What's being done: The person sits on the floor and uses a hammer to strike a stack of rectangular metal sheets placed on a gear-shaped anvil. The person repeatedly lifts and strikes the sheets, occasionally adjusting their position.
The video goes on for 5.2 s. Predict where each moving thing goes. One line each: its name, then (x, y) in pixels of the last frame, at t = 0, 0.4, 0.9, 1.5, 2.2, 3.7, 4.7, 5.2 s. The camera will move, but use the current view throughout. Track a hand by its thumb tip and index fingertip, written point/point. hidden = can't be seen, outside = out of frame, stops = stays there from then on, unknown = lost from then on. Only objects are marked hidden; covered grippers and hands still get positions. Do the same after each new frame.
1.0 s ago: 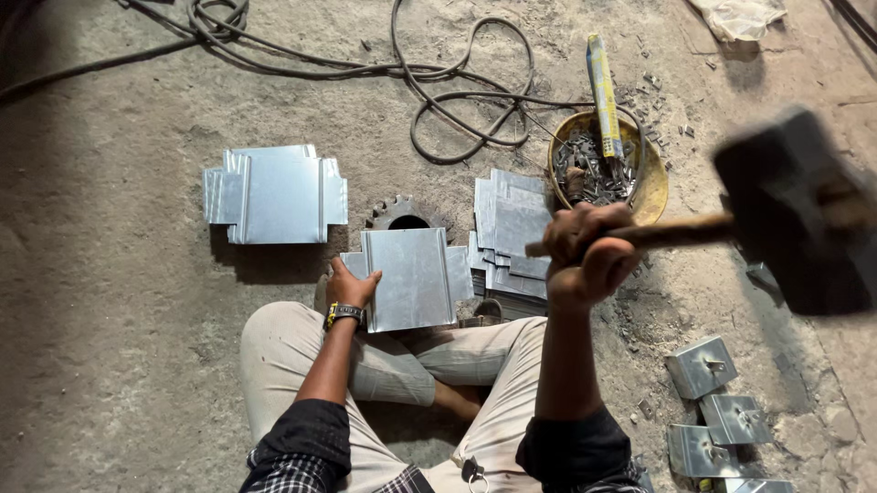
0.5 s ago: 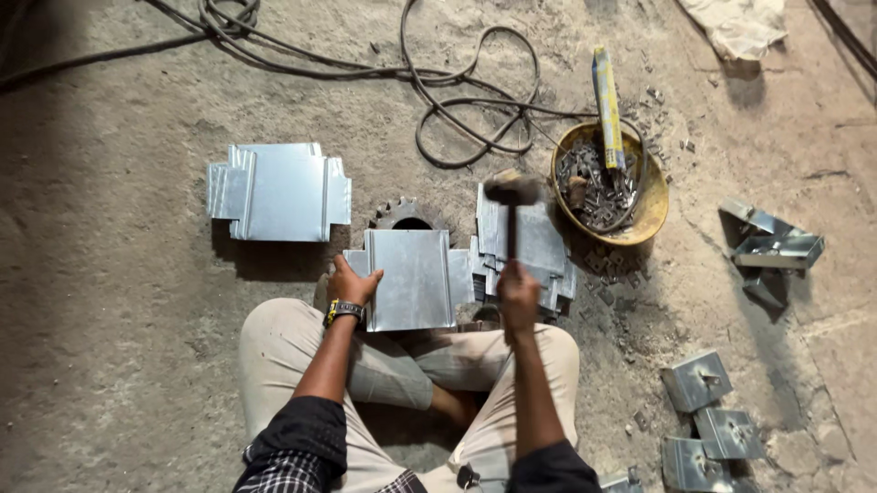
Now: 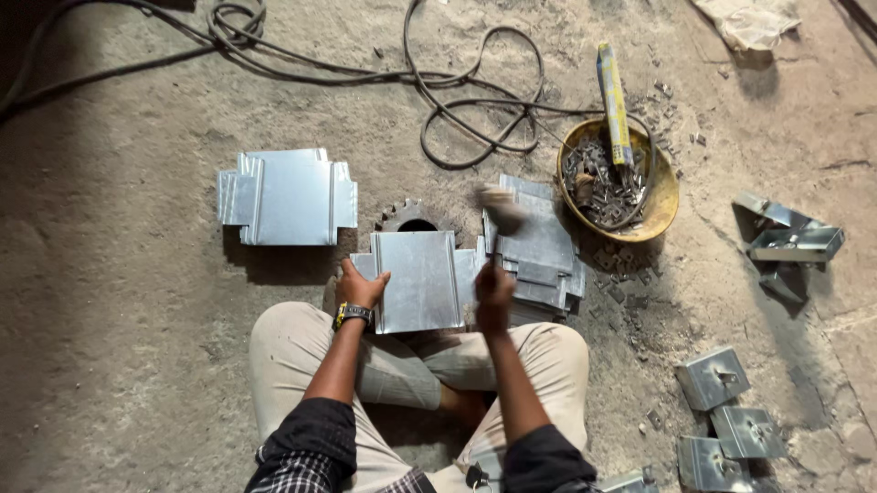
hammer with wooden handle: (497, 238) (641, 214) (517, 220) (468, 242) (480, 244) (489, 229) (683, 267) (506, 230)
notched rectangular metal sheets: (417, 281) (417, 283) (416, 276) (417, 276) (419, 274) (422, 263) (415, 262) (415, 262)
left hand: (388, 274)/(352, 266) (389, 275)/(352, 266) (387, 274)/(351, 267) (388, 272)/(352, 266) (391, 270)/(357, 267) (391, 261)/(358, 256) (388, 257)/(354, 254) (387, 254)/(355, 252)
right hand: (487, 262)/(474, 281) (571, 265)/(556, 260) (510, 267)/(499, 288) (478, 278)/(474, 291) (483, 276)/(473, 303) (489, 277)/(479, 297) (580, 302)/(562, 292) (508, 277)/(493, 291)

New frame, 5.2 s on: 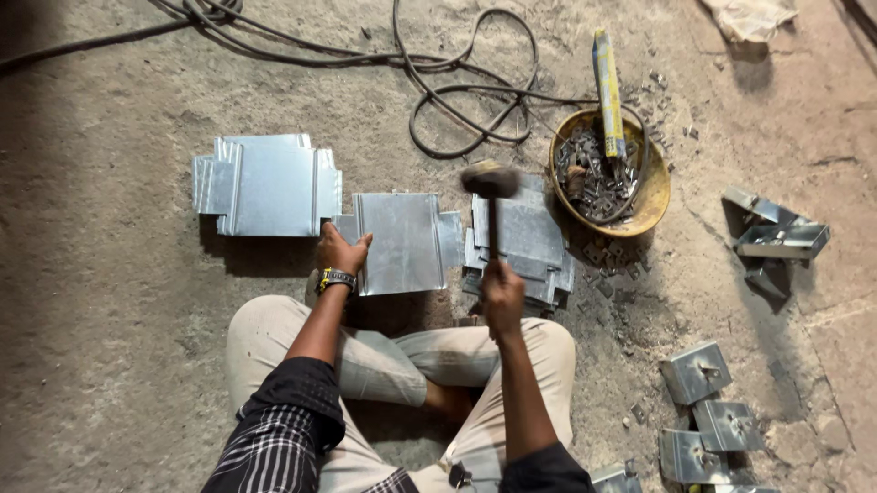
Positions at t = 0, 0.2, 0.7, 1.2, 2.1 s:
hammer with wooden handle: (492, 212) (693, 229) (527, 183) (450, 230) (546, 171)
right hand: (493, 260)/(478, 274) (580, 273)/(557, 264) (501, 255)/(497, 267) (458, 255)/(449, 270) (511, 243)/(509, 244)

